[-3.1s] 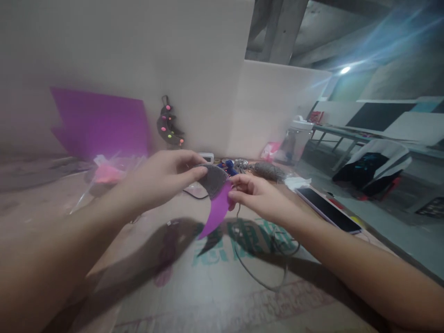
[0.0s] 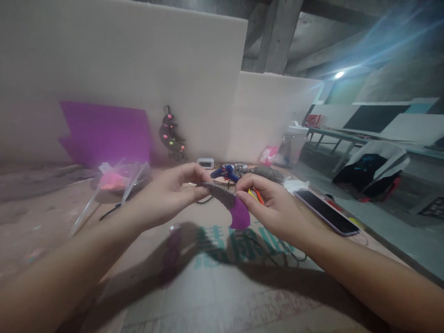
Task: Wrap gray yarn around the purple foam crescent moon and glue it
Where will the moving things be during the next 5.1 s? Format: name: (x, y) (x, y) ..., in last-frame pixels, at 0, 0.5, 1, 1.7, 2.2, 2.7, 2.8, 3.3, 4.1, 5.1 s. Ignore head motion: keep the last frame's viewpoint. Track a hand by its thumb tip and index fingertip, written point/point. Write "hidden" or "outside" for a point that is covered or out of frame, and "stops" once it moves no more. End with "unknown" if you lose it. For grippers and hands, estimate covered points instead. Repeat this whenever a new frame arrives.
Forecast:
purple foam crescent partly wrapped in gray yarn: (234, 204) (227, 199) (222, 202) (230, 196) (229, 189) (231, 190) (230, 191) (227, 192) (213, 171) (217, 185)
gray yarn strand: (257, 235) (243, 220) (209, 224) (214, 219) (213, 213) (221, 219) (223, 220) (221, 221) (213, 210) (246, 182)
left hand: (211, 188)/(209, 187) (204, 184)/(204, 186) (200, 179)/(199, 179) (215, 187)/(224, 180) (219, 189)/(227, 184) (218, 190)/(225, 189) (218, 190)/(223, 189) (217, 185)/(225, 179) (203, 168)/(199, 169) (203, 174)/(199, 179)
right hand: (236, 193)/(239, 200) (233, 197)/(236, 201) (234, 187)/(234, 194) (234, 196)/(237, 200) (236, 189)/(235, 193) (235, 190)/(228, 189) (235, 191)/(228, 191) (232, 192)/(229, 196) (210, 239)/(206, 243) (252, 182)/(262, 200)

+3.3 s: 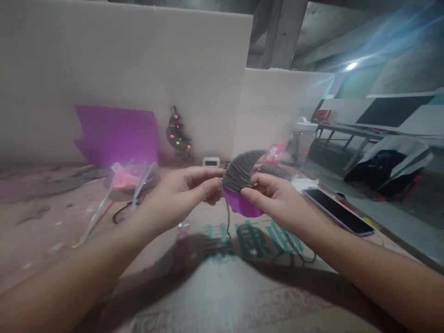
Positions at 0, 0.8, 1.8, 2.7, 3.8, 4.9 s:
purple foam crescent partly wrapped in gray yarn: (234, 190) (220, 169) (224, 183) (228, 189) (230, 190) (232, 191)
gray yarn strand: (228, 218) (220, 208) (252, 181) (250, 229) stops
left hand: (224, 183)/(231, 177) (210, 166)/(206, 168) (210, 172)/(207, 178) (216, 179)/(213, 184) (213, 173)/(207, 173) (225, 188)/(220, 204)
right hand: (239, 190)/(236, 194) (218, 236)/(213, 240) (259, 180)/(270, 199) (242, 189)/(234, 184) (237, 195)/(248, 200) (240, 193)/(241, 200)

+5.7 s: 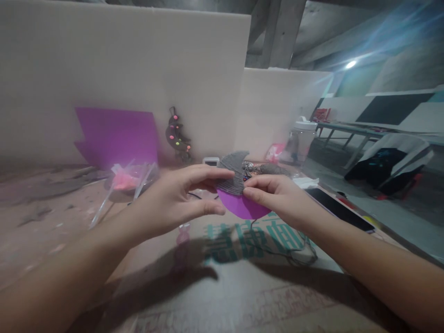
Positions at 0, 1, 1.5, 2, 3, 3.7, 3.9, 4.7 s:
purple foam crescent partly wrapped in gray yarn: (232, 193) (227, 199) (216, 211) stops
left hand: (223, 205)/(232, 176) (220, 192)/(227, 188) (199, 195)/(204, 201) (207, 202)/(212, 201) (210, 205)/(210, 220) (210, 205)/(210, 216) (208, 203)/(211, 214) (213, 206)/(210, 217)
right hand: (241, 192)/(241, 200) (235, 197)/(235, 204) (225, 212)/(227, 218) (225, 212)/(227, 218) (225, 211)/(233, 222) (225, 210)/(233, 221) (226, 210)/(233, 221) (224, 212)/(228, 222)

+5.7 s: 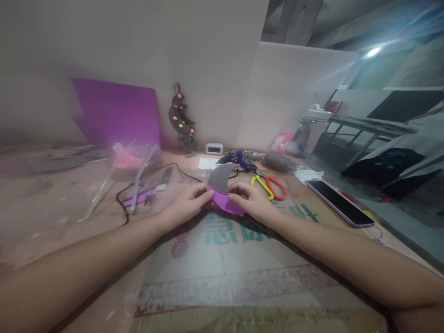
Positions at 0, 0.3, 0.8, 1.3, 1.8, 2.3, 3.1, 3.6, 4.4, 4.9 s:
purple foam crescent partly wrapped in gray yarn: (219, 191) (219, 193) (215, 190) (212, 187) (211, 183) (215, 185) (216, 184) (214, 182) (215, 182) (211, 179)
blue hot glue gun: (236, 158) (236, 158) (236, 158) (236, 158) (236, 158) (236, 158) (236, 158) (236, 158) (236, 156) (260, 155)
gray yarn strand: hidden hidden (232, 188) (234, 182) (234, 191) (228, 197) (244, 174) (228, 202) (227, 199) (225, 198)
left hand: (217, 192)/(213, 203) (218, 193)/(214, 203) (216, 192)/(212, 195) (212, 186)/(208, 190) (213, 184)/(208, 188) (213, 187)/(210, 190) (214, 188)/(210, 192) (212, 185)/(210, 189) (213, 186)/(210, 191) (209, 183)/(207, 187)
right hand: (227, 196)/(227, 196) (228, 195)/(229, 200) (237, 185)/(238, 189) (246, 175)/(253, 183) (234, 209)/(239, 210) (234, 197)/(230, 177) (258, 175)/(255, 181) (263, 178)/(260, 173) (233, 164)/(234, 157) (251, 163)/(251, 162)

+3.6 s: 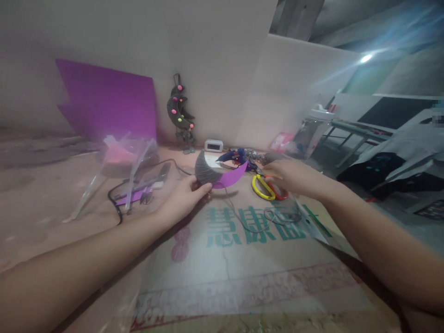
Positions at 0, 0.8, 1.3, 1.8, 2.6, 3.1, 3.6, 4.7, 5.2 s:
blue hot glue gun: (236, 156) (236, 153) (264, 154) (248, 189) (247, 189) (247, 190) (247, 189) (249, 188) (250, 186)
right hand: (265, 178)/(262, 172) (234, 162)/(235, 155) (255, 162)/(255, 161) (244, 196)/(245, 194) (243, 196)/(250, 198) (242, 196)/(250, 198) (242, 196)/(252, 198) (243, 194)/(253, 197) (243, 192)/(254, 194)

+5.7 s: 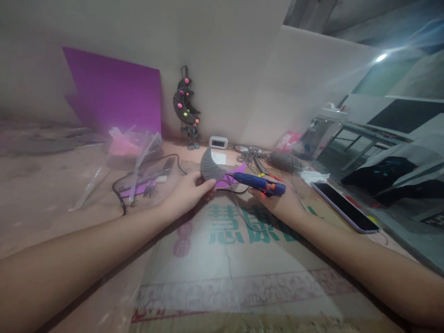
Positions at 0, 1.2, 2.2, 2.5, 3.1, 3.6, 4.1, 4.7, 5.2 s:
purple foam crescent partly wrapped in gray yarn: (219, 178) (219, 179) (223, 182) (223, 182) (218, 173) (224, 188) (227, 193) (224, 182) (232, 192)
blue hot glue gun: (257, 183) (257, 182) (236, 151) stops
gray yarn strand: (236, 200) (236, 201) (238, 206) (237, 205) (233, 188) (244, 167) (242, 179) (236, 193) (248, 205)
left hand: (218, 181)/(214, 187) (219, 182)/(215, 188) (222, 186)/(218, 188) (221, 185)/(217, 189) (215, 176)/(210, 183) (221, 186)/(216, 192) (225, 192)/(222, 199) (221, 184)/(215, 190) (223, 185)/(215, 193)
right hand: (249, 189)/(259, 191) (250, 187)/(257, 190) (233, 158)/(235, 156) (240, 158)/(240, 151) (239, 193)/(236, 201) (255, 170)/(257, 174) (249, 175)/(249, 178) (239, 185)/(241, 192) (239, 186)/(240, 198)

